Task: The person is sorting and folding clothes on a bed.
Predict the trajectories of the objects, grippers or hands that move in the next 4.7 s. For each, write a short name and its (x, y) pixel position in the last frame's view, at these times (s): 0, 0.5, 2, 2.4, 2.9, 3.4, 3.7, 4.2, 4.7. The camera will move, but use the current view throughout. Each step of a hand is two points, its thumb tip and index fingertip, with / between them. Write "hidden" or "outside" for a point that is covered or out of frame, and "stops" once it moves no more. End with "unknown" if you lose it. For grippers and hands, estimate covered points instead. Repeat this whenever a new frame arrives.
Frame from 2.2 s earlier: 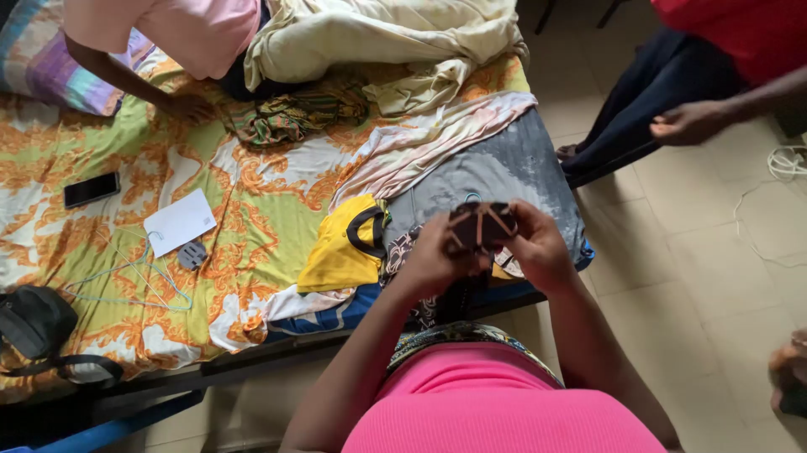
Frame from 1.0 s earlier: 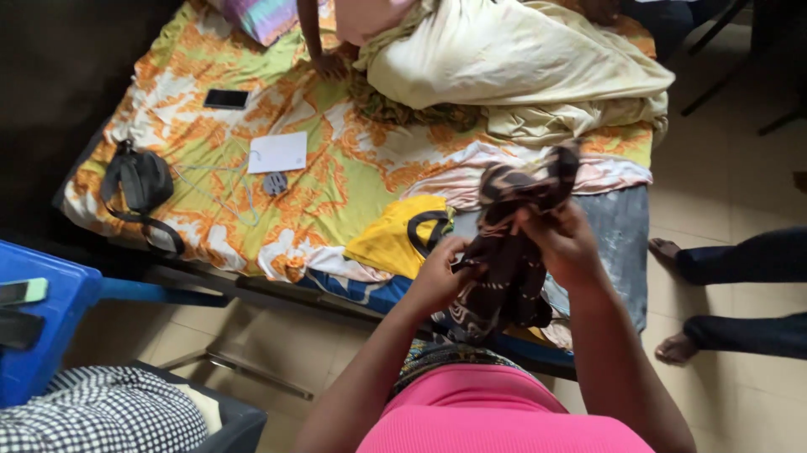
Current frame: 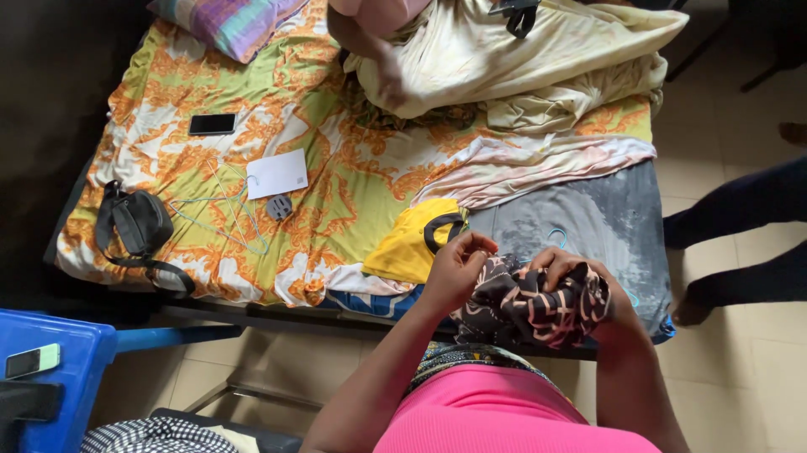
dark brown patterned garment: (530, 302) (526, 300) (502, 270) (490, 283) (490, 289) (488, 287) (491, 291) (507, 293) (517, 299)
left hand: (485, 253)/(494, 251) (485, 253)/(493, 249) (492, 234)/(497, 225) (488, 231)/(488, 226) (493, 234)/(495, 215) (489, 231)/(495, 219) (495, 239)/(499, 231) (536, 245)/(538, 243) (554, 248)/(552, 249)
right hand: (574, 287)/(553, 296) (552, 281)/(542, 284) (528, 222)/(532, 202) (494, 232)/(505, 219) (504, 228)/(506, 224) (501, 227)/(503, 220) (509, 237)/(510, 224) (546, 251)/(545, 251) (561, 262)/(558, 257)

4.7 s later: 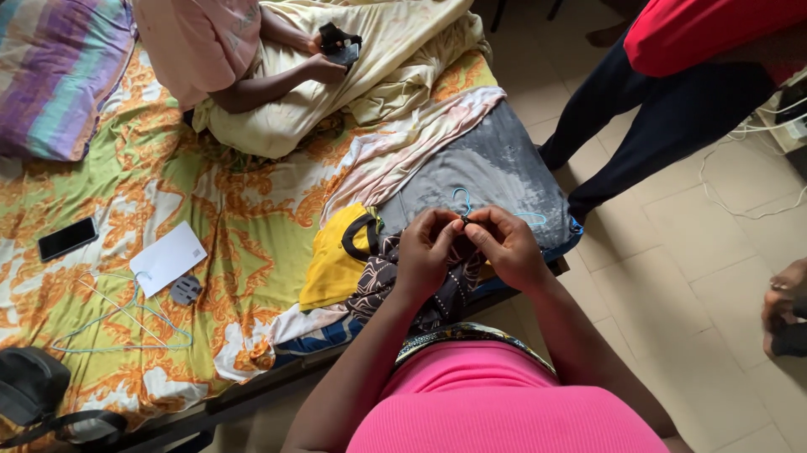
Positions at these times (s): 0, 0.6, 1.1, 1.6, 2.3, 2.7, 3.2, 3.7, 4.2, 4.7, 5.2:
left hand: (458, 223)/(457, 224) (456, 225)/(454, 218) (456, 225)/(455, 221) (450, 224)/(447, 222) (447, 224)/(442, 219) (443, 225)/(438, 221) (437, 224)/(432, 219) (431, 223)/(431, 218) (433, 225)/(433, 217) (435, 226)/(435, 218) (438, 229)/(437, 217)
right hand: (471, 231)/(467, 227) (466, 220)/(463, 217) (470, 218)/(465, 214) (467, 218)/(460, 215) (457, 221)/(453, 217) (453, 222)/(449, 219) (452, 222)/(454, 215) (445, 225)/(453, 215) (446, 226)/(448, 217) (446, 228)/(447, 221) (448, 230)/(446, 223)

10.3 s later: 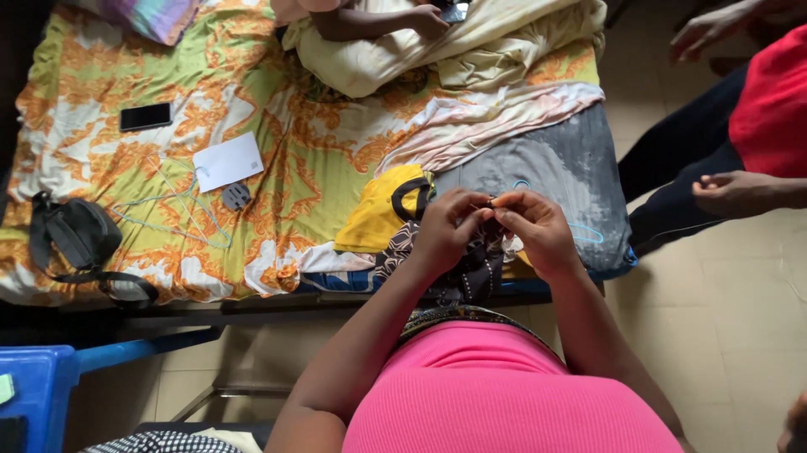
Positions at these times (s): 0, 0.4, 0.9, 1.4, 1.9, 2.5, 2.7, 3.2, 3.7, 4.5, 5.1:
dark brown patterned garment: (470, 267) (469, 247) (467, 252) (461, 244) (473, 257) (471, 266) (467, 268) (447, 245) (473, 277) (463, 256) (475, 265)
left hand: (486, 212)/(487, 201) (452, 184)/(454, 188) (457, 194)/(459, 190) (431, 183)/(435, 185) (479, 208)/(468, 167) (481, 226)/(473, 214) (473, 224)/(472, 217) (396, 177)/(395, 186) (486, 237)/(482, 213) (444, 200)/(447, 202) (482, 224)/(478, 191)
right hand: (502, 212)/(498, 205) (494, 232)/(495, 220) (501, 204)/(511, 180) (496, 224)/(502, 221) (499, 209)/(499, 197) (493, 218)/(490, 210) (489, 225)/(482, 215) (495, 247)/(485, 240) (478, 237)/(472, 226) (480, 252)/(473, 241) (484, 218)/(469, 217)

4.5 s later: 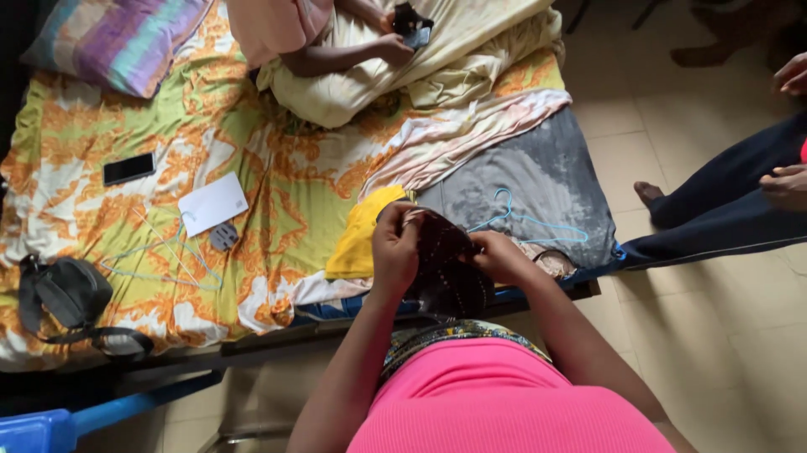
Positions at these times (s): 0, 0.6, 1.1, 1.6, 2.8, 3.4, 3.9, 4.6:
dark brown patterned garment: (448, 267) (458, 275) (449, 270) (454, 263) (457, 264) (459, 264) (462, 266) (455, 238)
left hand: (421, 214)/(424, 216) (459, 235)/(451, 204) (449, 222)/(454, 224) (442, 232)/(439, 221) (447, 231)/(443, 225) (441, 219)/(440, 224) (447, 233)/(444, 228) (405, 205)/(421, 205)
right hand: (465, 260)/(458, 250) (463, 227)/(449, 228) (460, 245)/(451, 229) (478, 215)/(471, 204) (472, 227)/(473, 219) (471, 224)/(472, 222) (473, 222)/(465, 220) (505, 171)/(503, 169)

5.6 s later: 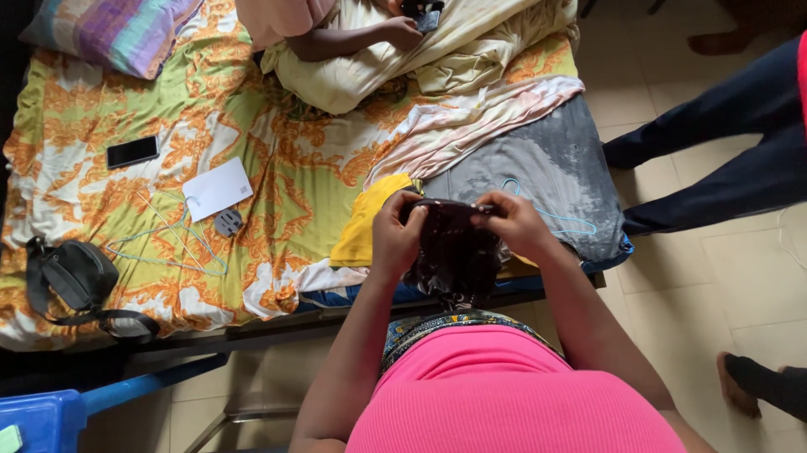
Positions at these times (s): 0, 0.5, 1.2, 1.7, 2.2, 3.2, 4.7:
dark brown patterned garment: (454, 252) (458, 258) (436, 236) (447, 232) (451, 245) (422, 234) (438, 247)
left hand: (424, 208)/(423, 205) (451, 226)/(457, 203) (379, 185)/(378, 184) (392, 213)/(384, 209) (450, 218)/(435, 198) (370, 185)/(394, 171) (438, 207)/(439, 194)
right hand: (475, 221)/(474, 213) (467, 215)/(459, 206) (496, 188)/(497, 184) (502, 166)/(505, 162) (463, 182)/(467, 177) (486, 206)/(475, 196) (444, 195)/(440, 194)

